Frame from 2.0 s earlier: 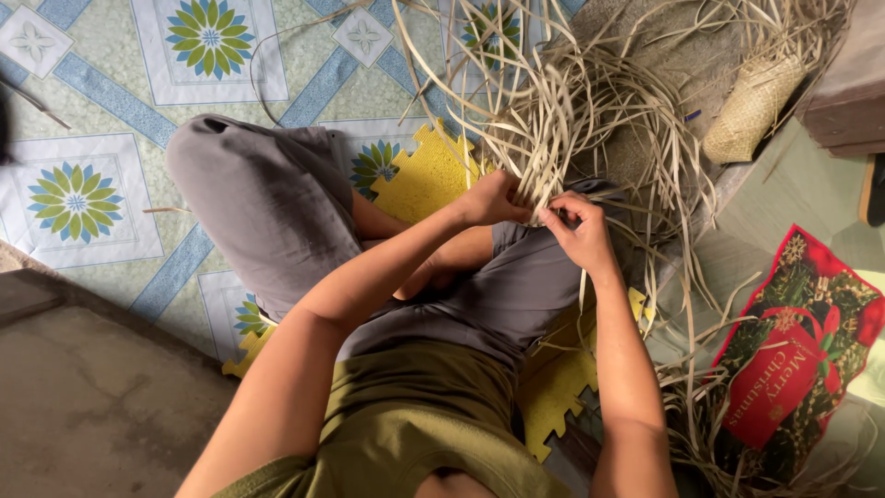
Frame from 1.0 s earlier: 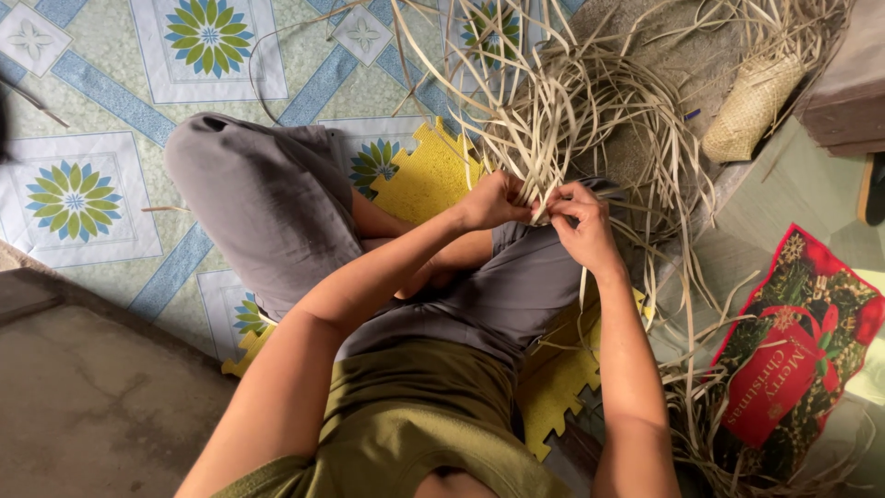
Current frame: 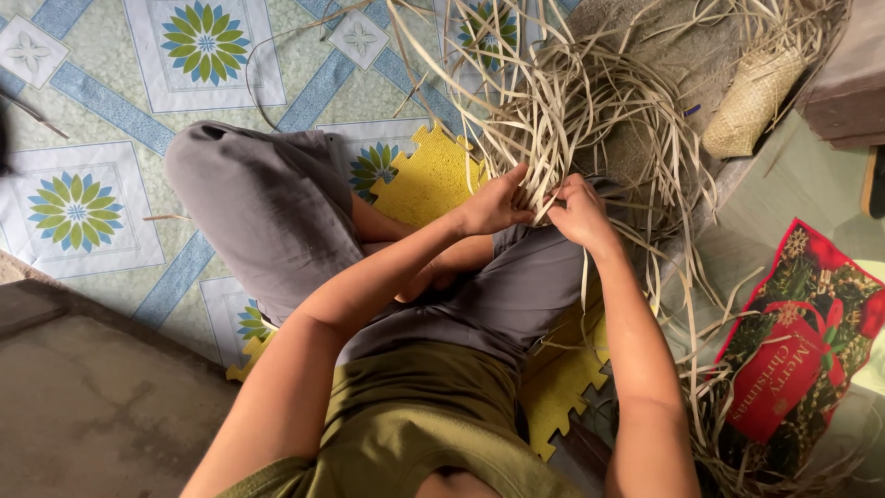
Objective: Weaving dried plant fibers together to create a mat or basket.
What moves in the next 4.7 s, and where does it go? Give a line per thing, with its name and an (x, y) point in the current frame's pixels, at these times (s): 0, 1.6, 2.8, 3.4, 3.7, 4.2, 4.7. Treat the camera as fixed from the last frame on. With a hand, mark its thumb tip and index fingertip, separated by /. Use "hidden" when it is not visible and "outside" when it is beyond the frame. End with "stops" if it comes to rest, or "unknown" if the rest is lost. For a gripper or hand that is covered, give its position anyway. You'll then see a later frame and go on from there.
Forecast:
unfinished woven fiber piece with long loose strands: (541, 177) (538, 192) (533, 185) (532, 184) (534, 185) (532, 200) (530, 204)
left hand: (540, 225)/(535, 176) (529, 225)/(516, 225) (528, 198)/(504, 178) (536, 214)/(538, 228) (532, 223)/(532, 219) (525, 241)/(527, 242) (530, 239)/(527, 240)
right hand: (538, 205)/(548, 203) (864, 171)/outside (563, 220)/(560, 217) (560, 226)/(561, 221) (561, 232)/(561, 227) (553, 249)/(553, 246) (543, 258)/(544, 242)

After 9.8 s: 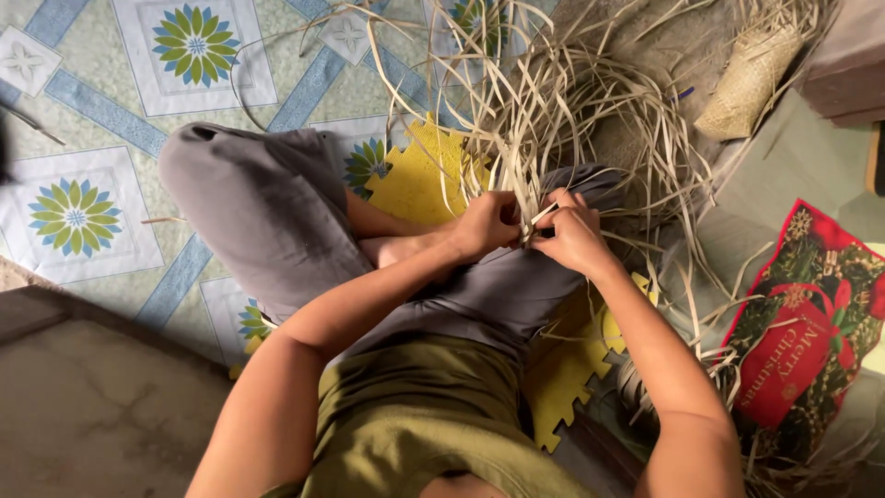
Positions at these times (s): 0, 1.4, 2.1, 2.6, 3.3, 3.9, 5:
left hand: (515, 226)/(514, 221) (519, 238)/(515, 229) (519, 235)/(512, 246) (525, 241)/(519, 245) (516, 249)/(519, 246) (516, 236)/(514, 235) (533, 226)/(527, 223)

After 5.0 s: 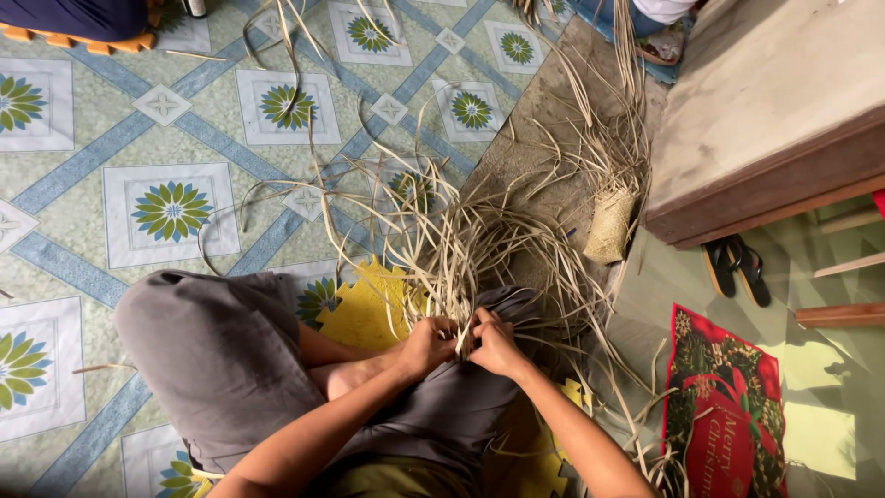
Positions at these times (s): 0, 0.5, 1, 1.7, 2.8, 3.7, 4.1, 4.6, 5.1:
unfinished woven fiber piece with long loose strands: (451, 307) (446, 315) (444, 315) (450, 311) (456, 320) (451, 309) (445, 315) stops
left hand: (467, 339)/(462, 338) (456, 358)/(455, 358) (450, 356)/(454, 358) (464, 346)/(458, 348) (467, 355)/(460, 354) (471, 348)/(463, 350) (467, 343)/(455, 349) (470, 355)/(461, 360) (466, 350)/(455, 354)
right hand: (468, 357)/(474, 352) (471, 357)/(471, 351) (464, 354)/(464, 349) (457, 344)/(465, 343) (469, 355)/(472, 346) (575, 128)/(580, 147) unknown

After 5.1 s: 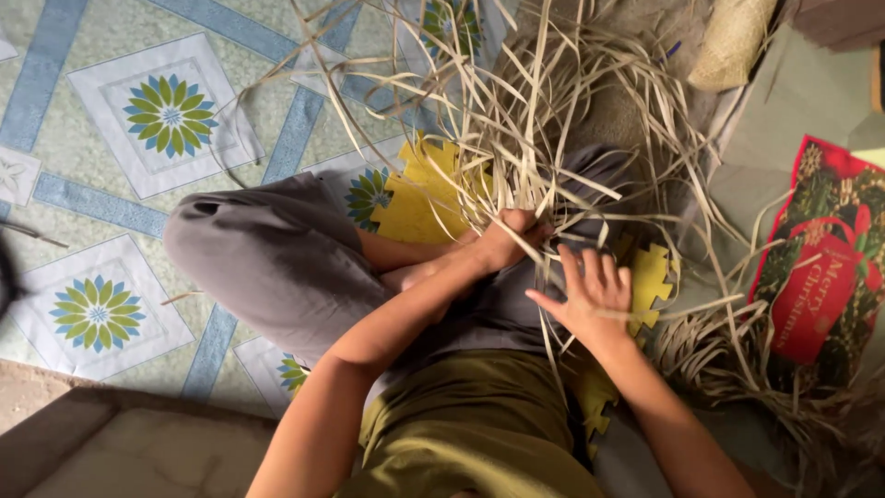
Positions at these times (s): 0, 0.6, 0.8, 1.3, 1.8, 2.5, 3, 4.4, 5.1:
unfinished woven fiber piece with long loose strands: (521, 201) (521, 205) (522, 199) (525, 195) (522, 187) (519, 205) (523, 199) (541, 190) (545, 192)
left hand: (549, 232)/(534, 235) (553, 238)/(532, 243) (552, 236)/(530, 239) (546, 228)/(531, 240) (546, 217)/(530, 216) (516, 229)/(513, 224) (535, 237)/(526, 231) (544, 226)/(542, 226) (548, 228)/(545, 227)
right hand: (530, 292)/(564, 249) (623, 399)/(634, 364) (593, 251)/(587, 240) (546, 232)/(545, 228) (534, 234)/(547, 209) (530, 237)/(550, 226) (530, 232)/(532, 227) (558, 227)/(561, 223) (564, 227)/(569, 225)

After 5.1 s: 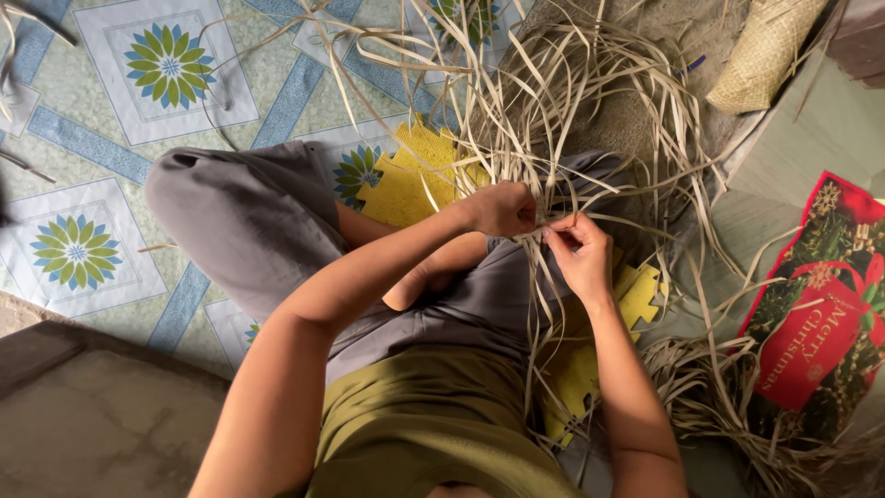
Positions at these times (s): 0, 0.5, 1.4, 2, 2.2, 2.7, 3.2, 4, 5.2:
left hand: (531, 229)/(529, 228) (535, 232)/(533, 229) (528, 228)/(521, 230) (533, 235)/(525, 231) (530, 233)/(527, 226) (538, 233)/(531, 225) (539, 235)/(535, 227) (534, 239)/(540, 235) (505, 241)/(537, 217)
right hand: (545, 230)/(551, 228) (567, 220)/(575, 218) (551, 234)/(552, 225) (559, 235)/(557, 228) (541, 236)/(538, 224) (549, 226)/(544, 225) (552, 229)/(542, 224) (554, 229)/(551, 230) (548, 237)/(545, 235)

